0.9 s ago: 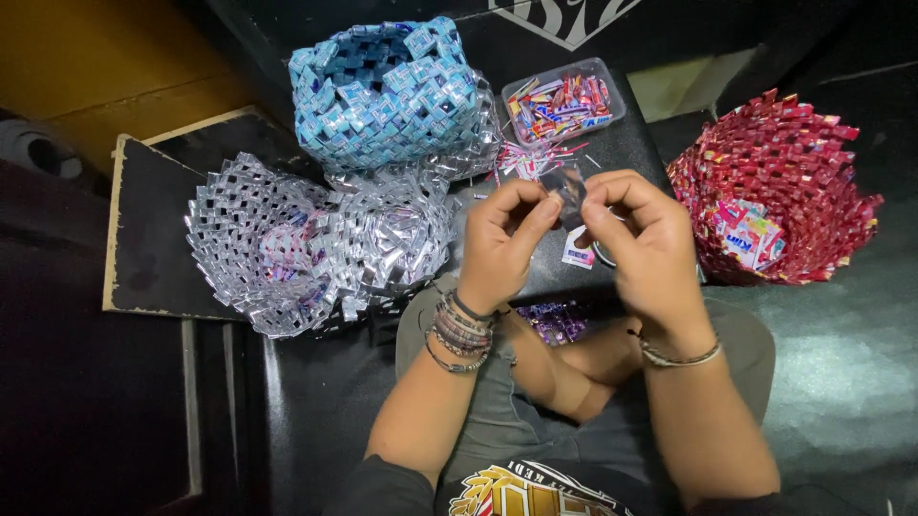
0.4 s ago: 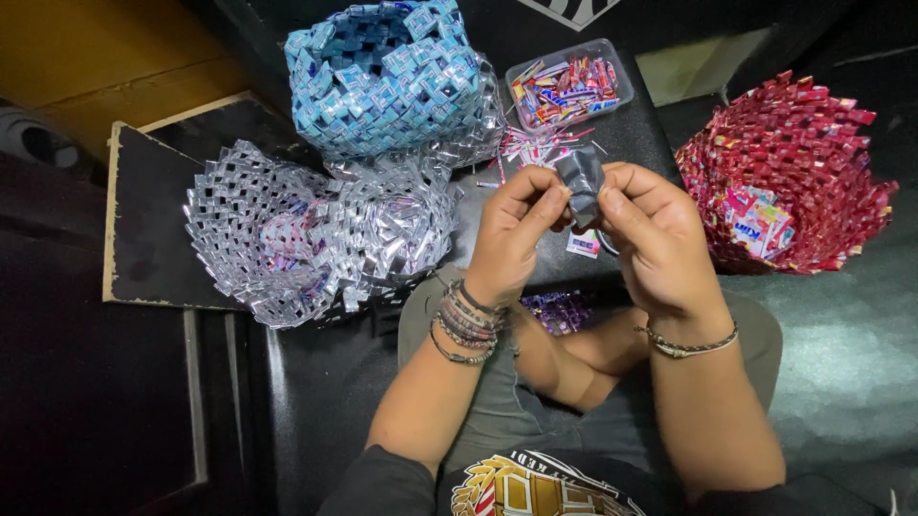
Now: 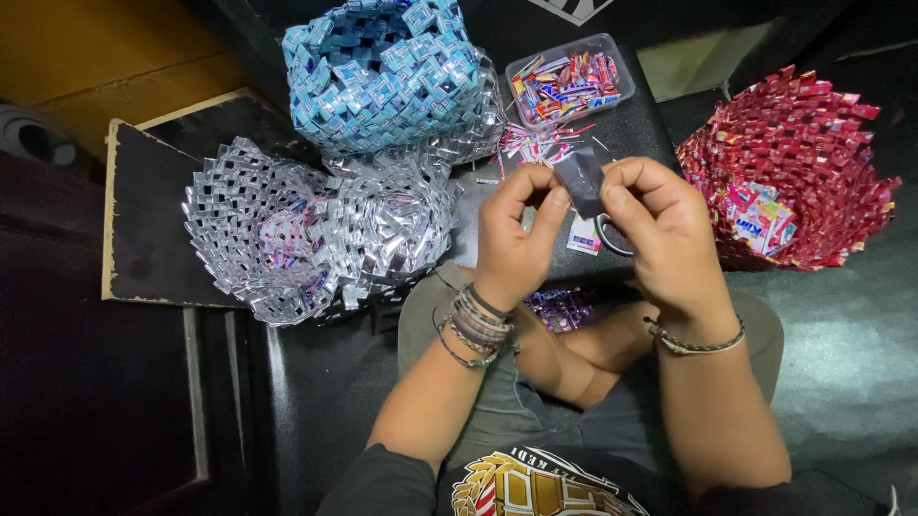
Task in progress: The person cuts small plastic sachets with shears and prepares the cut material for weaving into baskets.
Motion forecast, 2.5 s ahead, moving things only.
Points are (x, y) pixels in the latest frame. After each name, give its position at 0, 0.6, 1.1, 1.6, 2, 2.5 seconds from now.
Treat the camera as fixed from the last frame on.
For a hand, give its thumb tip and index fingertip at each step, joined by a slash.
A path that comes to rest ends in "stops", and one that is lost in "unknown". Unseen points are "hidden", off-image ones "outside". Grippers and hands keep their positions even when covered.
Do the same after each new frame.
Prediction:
small silver and blue plastic sachet piece: (581, 182) (558, 220) (589, 220) (588, 224) (598, 232) (630, 333)
left hand: (561, 185)/(568, 194) (540, 190)/(537, 189) (564, 201)/(549, 205) (566, 208)/(559, 213) (576, 240)/(590, 219) (585, 341)/(597, 325)
right hand: (611, 199)/(604, 213) (571, 269)/(578, 248) (606, 218)/(647, 202) (607, 216)/(619, 215) (625, 226)/(628, 222) (657, 349)/(672, 333)

